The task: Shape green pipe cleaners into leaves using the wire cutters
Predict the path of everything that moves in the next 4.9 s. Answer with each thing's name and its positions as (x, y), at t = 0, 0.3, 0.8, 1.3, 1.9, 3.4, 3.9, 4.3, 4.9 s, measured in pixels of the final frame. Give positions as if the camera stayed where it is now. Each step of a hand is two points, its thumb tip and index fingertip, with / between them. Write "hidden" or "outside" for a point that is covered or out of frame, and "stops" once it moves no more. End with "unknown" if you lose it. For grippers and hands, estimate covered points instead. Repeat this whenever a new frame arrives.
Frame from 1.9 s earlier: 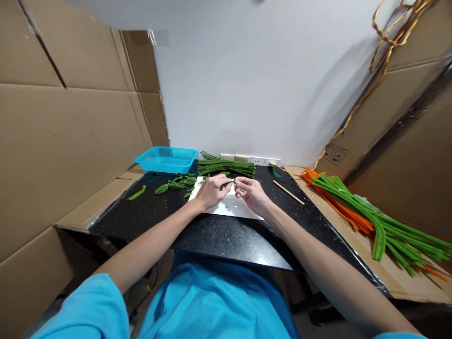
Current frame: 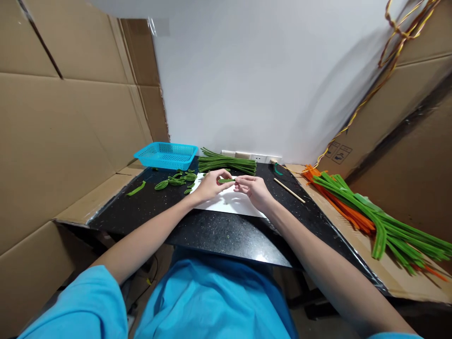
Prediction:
green pipe cleaner leaf: (226, 181) (226, 179) (231, 181) (232, 181) (230, 178) (230, 180) (229, 179) (230, 178) (237, 180)
left hand: (235, 183)/(233, 180) (234, 182)/(233, 182) (234, 177)/(230, 184) (236, 176)/(232, 183) (235, 178)/(233, 183) (232, 183)/(234, 187) (235, 180)/(235, 186) (235, 180)/(230, 193) (239, 179)/(230, 193)

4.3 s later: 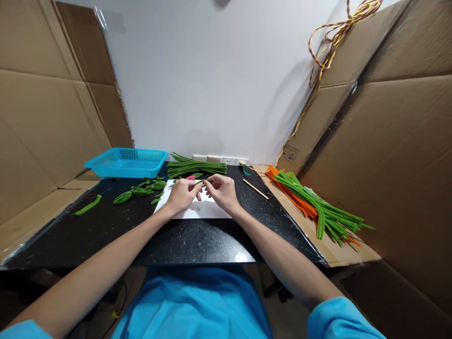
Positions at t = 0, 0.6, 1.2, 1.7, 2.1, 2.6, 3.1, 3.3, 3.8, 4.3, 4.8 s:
green pipe cleaner leaf: (200, 183) (207, 184) (206, 181) (210, 182) (210, 179) (209, 180) (207, 182) (206, 182) (207, 177) (208, 179) (208, 184)
left hand: (205, 184)/(201, 198) (208, 184)/(201, 198) (205, 183)/(203, 191) (209, 187)/(202, 198) (210, 187)/(203, 197) (208, 185)/(206, 196) (206, 178)/(203, 188) (206, 179)/(204, 186) (205, 180)/(204, 176) (207, 183)/(204, 186) (213, 192)/(210, 194)
right hand: (202, 181)/(206, 185) (203, 178)/(211, 189) (205, 178)/(210, 183) (203, 181)/(212, 192) (207, 181)/(206, 183) (205, 181)/(205, 184) (207, 176)/(207, 182) (206, 178)/(206, 181) (209, 179)/(209, 176) (212, 179)/(207, 178) (206, 180)/(203, 185)

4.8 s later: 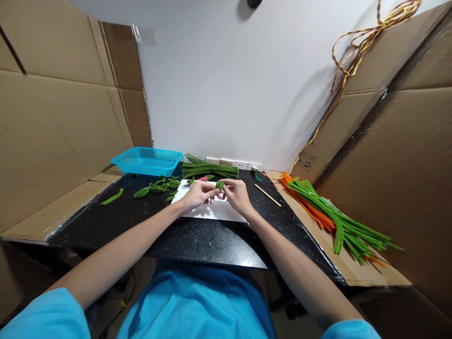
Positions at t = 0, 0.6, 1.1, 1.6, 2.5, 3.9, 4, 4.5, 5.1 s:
left hand: (226, 194)/(222, 196) (225, 189)/(223, 190) (224, 188)/(222, 193) (222, 185)/(215, 188) (219, 189)/(214, 192) (224, 186)/(220, 194) (224, 188)/(221, 195) (227, 195)/(223, 198) (226, 192)/(219, 197)
right hand: (219, 182)/(215, 186) (219, 184)/(215, 180) (219, 185)/(214, 182) (217, 184)/(218, 174) (217, 190)/(216, 176) (223, 185)/(218, 180) (224, 185)/(219, 180) (223, 186)/(215, 185) (224, 186)/(218, 174)

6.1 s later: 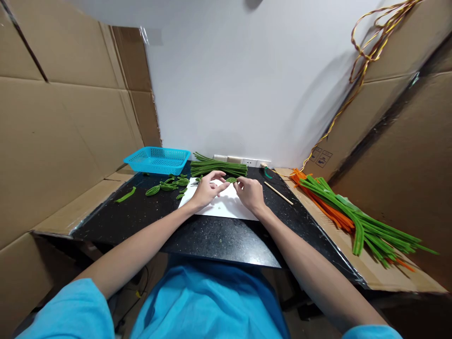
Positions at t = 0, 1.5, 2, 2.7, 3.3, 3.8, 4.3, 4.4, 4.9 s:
green pipe cleaner leaf: (231, 180) (229, 181) (227, 182) (223, 186) (193, 169) (182, 167) (197, 178) stops
left hand: (230, 184)/(227, 178) (230, 183)/(223, 192) (226, 187)/(222, 194) (221, 186)/(219, 188) (199, 173)/(199, 172) (183, 170)/(187, 172) (199, 178)/(203, 179) stops
right hand: (235, 182)/(233, 187) (228, 178)/(228, 182) (224, 182)/(230, 192) (225, 185)/(229, 192) (224, 191)/(223, 197) (250, 183)/(245, 185) (246, 186)/(242, 184) (245, 186)/(242, 182) (246, 178)/(244, 180)

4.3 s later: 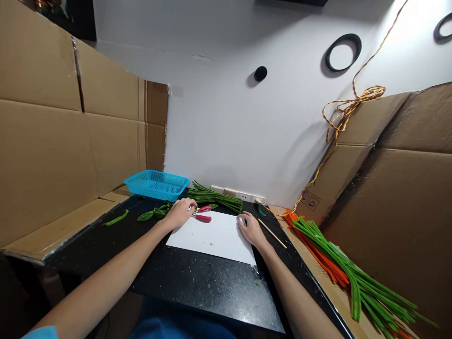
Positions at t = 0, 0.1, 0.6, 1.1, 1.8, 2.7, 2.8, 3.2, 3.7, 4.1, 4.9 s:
left hand: (194, 207)/(197, 208) (193, 207)/(197, 208) (192, 207)/(196, 208) (192, 206)/(196, 208) (189, 202)/(192, 207) (182, 195)/(186, 198) (181, 194)/(185, 197) (170, 187)/(176, 188) stops
right hand: (240, 221)/(236, 218) (238, 221)/(235, 216) (240, 213)/(238, 214) (239, 217)/(236, 215) (238, 213)/(237, 209) (238, 216)/(237, 209) (238, 216)/(237, 209) (238, 216)/(237, 207) (239, 217)/(238, 202) stops

